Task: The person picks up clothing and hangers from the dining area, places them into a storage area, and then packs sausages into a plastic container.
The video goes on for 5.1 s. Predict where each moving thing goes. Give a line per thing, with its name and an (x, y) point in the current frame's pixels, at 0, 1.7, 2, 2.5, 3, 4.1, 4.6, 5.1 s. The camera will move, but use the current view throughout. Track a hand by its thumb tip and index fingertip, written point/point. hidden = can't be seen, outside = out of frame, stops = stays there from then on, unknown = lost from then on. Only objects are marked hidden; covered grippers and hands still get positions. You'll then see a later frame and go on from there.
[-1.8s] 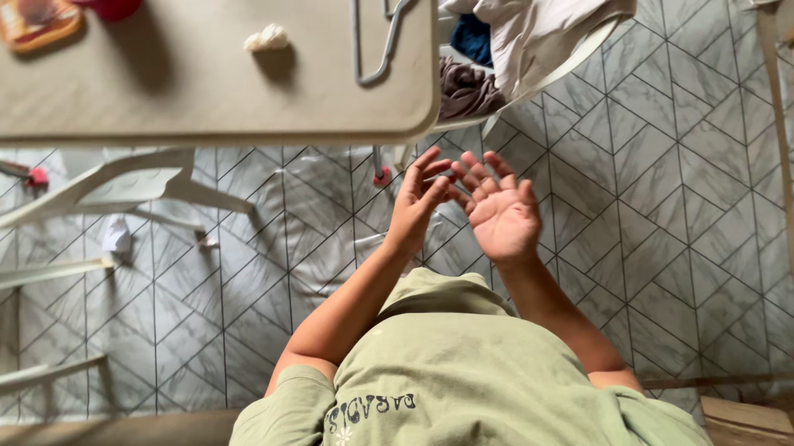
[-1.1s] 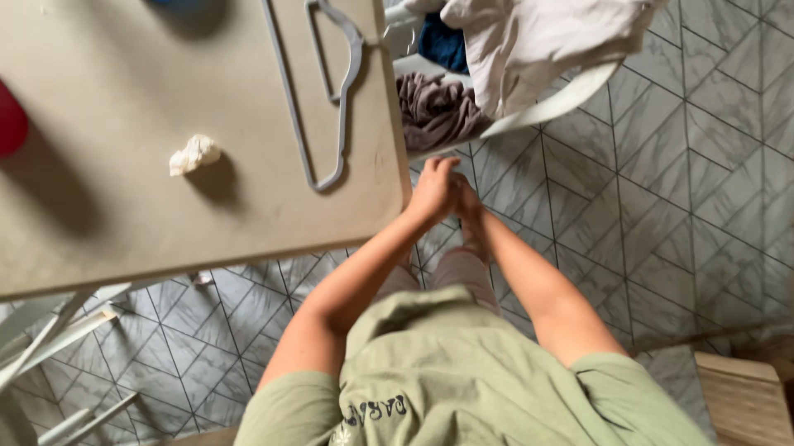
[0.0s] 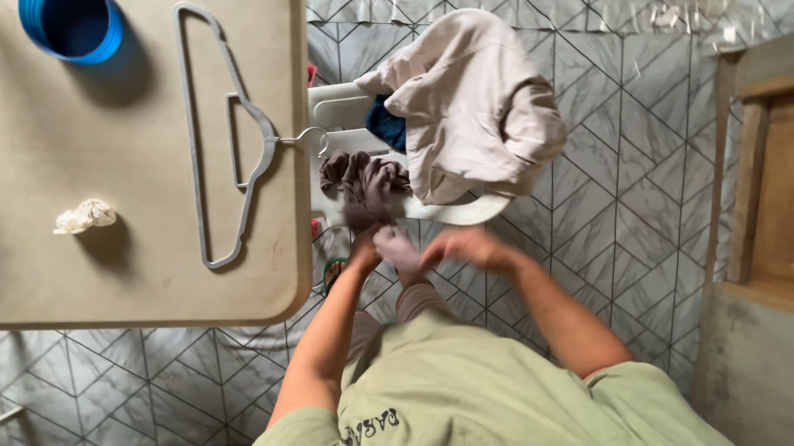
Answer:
brown garment: (366, 188) (312, 187) (338, 355) outside (309, 413) (362, 205) (339, 245) hidden
cream garment: (474, 109) (415, 113) (359, 250) (351, 349) (372, 315) (434, 194) (419, 214) (372, 306)
blue cloth: (386, 123) (386, 123) (386, 123) (386, 123) (386, 123) (396, 122) (366, 196) (309, 342)
left hand: (387, 236)/(387, 221) (387, 289)/(350, 288) outside outside (396, 404)/(301, 421) (421, 203)/(414, 176) (413, 250)/(393, 225) (323, 392)/(324, 378)
right hand: (449, 246)/(430, 257) (626, 73)/(592, 67) (411, 391)/(402, 375) outside/(346, 438) (395, 411)/(358, 392) (422, 153)/(419, 148) (345, 167)/(332, 160) (293, 115)/(296, 126)

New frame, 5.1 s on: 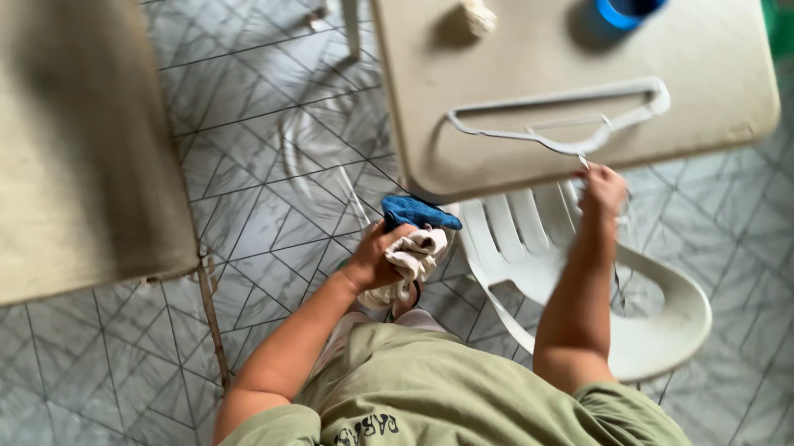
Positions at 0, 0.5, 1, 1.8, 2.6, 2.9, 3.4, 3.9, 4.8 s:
cream garment: (413, 258) (228, 198) (55, 63) outside outside outside outside outside outside
blue cloth: (417, 212) (213, 136) (45, 12) outside outside outside outside outside outside
gray clothes hanger: (564, 118) outside outside outside outside outside outside stops
left hand: (413, 237)/(421, 235) (234, 184)/(210, 156) (70, 60)/(22, 15) outside outside outside outside outside outside
right hand: (595, 164)/(582, 168) (494, 54)/(485, 69) outside outside outside outside outside outside outside

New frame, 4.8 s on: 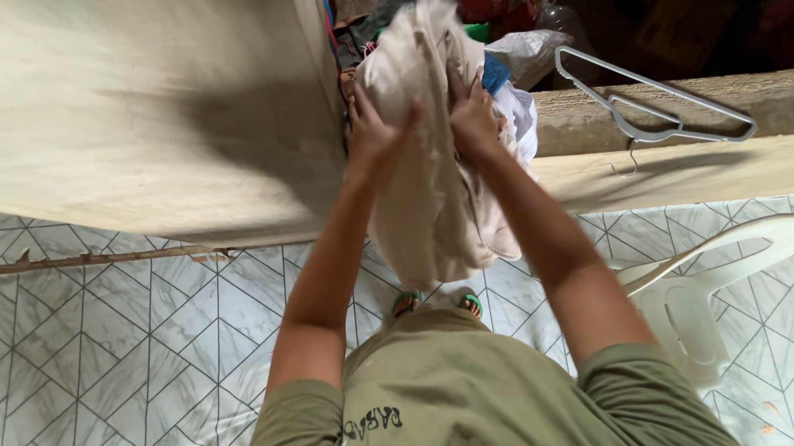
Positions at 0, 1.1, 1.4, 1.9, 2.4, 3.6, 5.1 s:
cream garment: (428, 149) (510, 180) (515, 190) (653, 295) outside outside outside
blue basket piled with clothes: (502, 130) (525, 143) (553, 160) (783, 322) outside outside hidden
left hand: (418, 107)/(350, 83) (462, 190)/(434, 172) (455, 199)/(448, 191) (601, 278)/(603, 238) (771, 408)/(752, 369) outside outside
right hand: (422, 101)/(446, 72) (548, 188)/(531, 179) (548, 220)/(540, 192) (685, 360)/(698, 330) unknown

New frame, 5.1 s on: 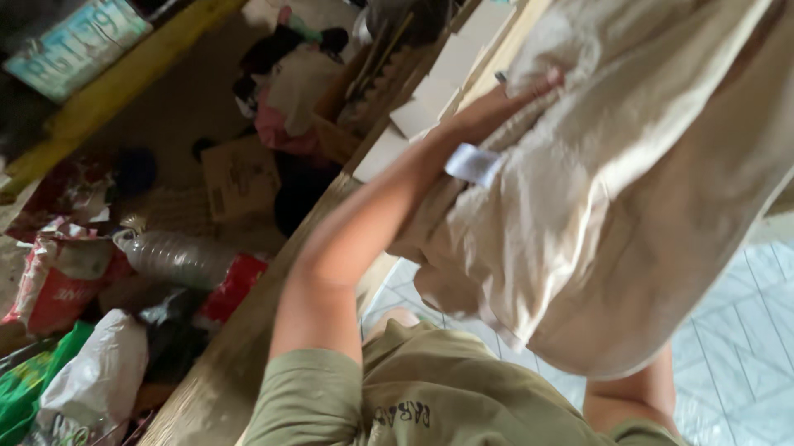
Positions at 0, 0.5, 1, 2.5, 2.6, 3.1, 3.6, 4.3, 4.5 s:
cream garment: (608, 198) (415, 28) (286, 59) (313, 83) (312, 79) (304, 67) (295, 69) (288, 72) (288, 72)
blue basket piled with clothes: hidden hidden hidden (259, 62) (256, 60) (246, 51) (246, 51) hidden hidden
left hand: (516, 171)/(517, 156) (390, 25)/(386, 34) outside (283, 49)/(250, 60) (281, 48)/(249, 58) (283, 44)/(251, 34) (278, 55)/(251, 48) (293, 28)/(263, 10) (300, 48)/(271, 24)
right hand: (468, 315)/(483, 305) (417, 242)/(431, 237) (386, 147)/(394, 142) (295, 39)/(308, 51) (297, 40)/(311, 44) (305, 54)/(311, 39) (284, 58)/(272, 47) (281, 48)/(263, 33) (277, 86)/(253, 71)

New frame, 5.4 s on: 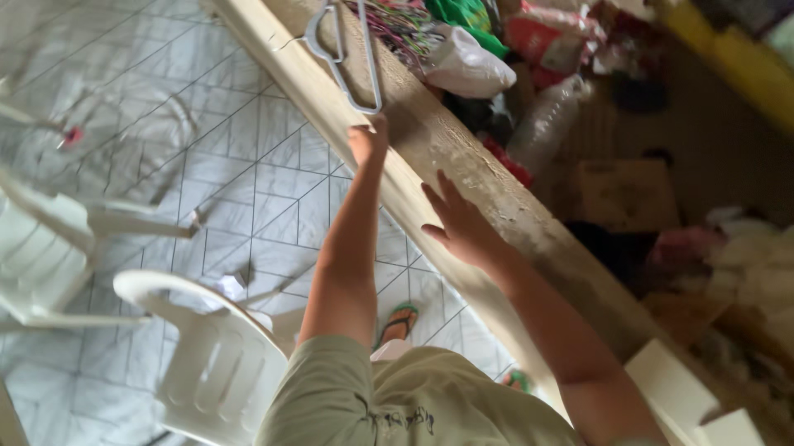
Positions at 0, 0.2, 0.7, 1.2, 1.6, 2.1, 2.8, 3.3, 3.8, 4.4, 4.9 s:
gray clothes hanger: (347, 50) (346, 41) (462, 96) outside outside hidden hidden hidden hidden hidden hidden
left hand: (381, 110)/(364, 122) (370, 98)/(350, 112) (420, 150)/(422, 152) outside outside outside outside (452, 352)/(434, 312) (305, 341)/(301, 333) (205, 272)/(207, 272) (142, 285)/(171, 279)
right hand: (423, 232)/(426, 186) (416, 231)/(424, 188) (496, 267)/(526, 230) outside outside outside outside (473, 326)/(465, 291) (264, 322)/(245, 302) (243, 278)/(257, 285) (160, 189)/(178, 196)

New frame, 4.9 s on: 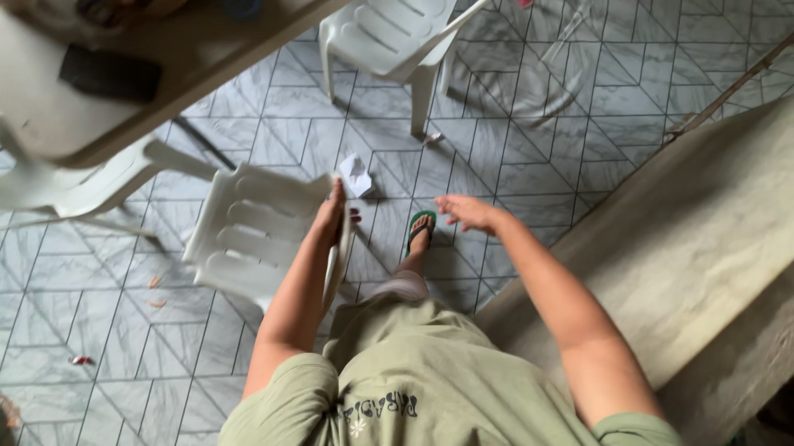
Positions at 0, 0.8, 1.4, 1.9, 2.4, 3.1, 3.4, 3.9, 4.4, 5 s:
white plastic chair: (267, 235) (328, 175) (399, 99) (430, 38) (427, 10) outside (429, 2) outside stops
white plastic chair: (391, 37) (448, 4) (515, 2) outside outside outside outside outside stops
beige folding table: (124, 62) (124, 62) (124, 62) (124, 62) (124, 62) (124, 62) (124, 62) (124, 62) outside outside
left hand: (337, 183)/(347, 198) (411, 144)/(402, 170) (493, 71)/(477, 100) outside/(505, 30) outside/(493, 6) outside outside outside/(357, 13) (213, 58)/(217, 79) (237, 71)/(237, 86)
right hand: (441, 201)/(437, 203) outside outside outside outside outside outside outside outside/(307, 21) (326, 3)/(321, 19)

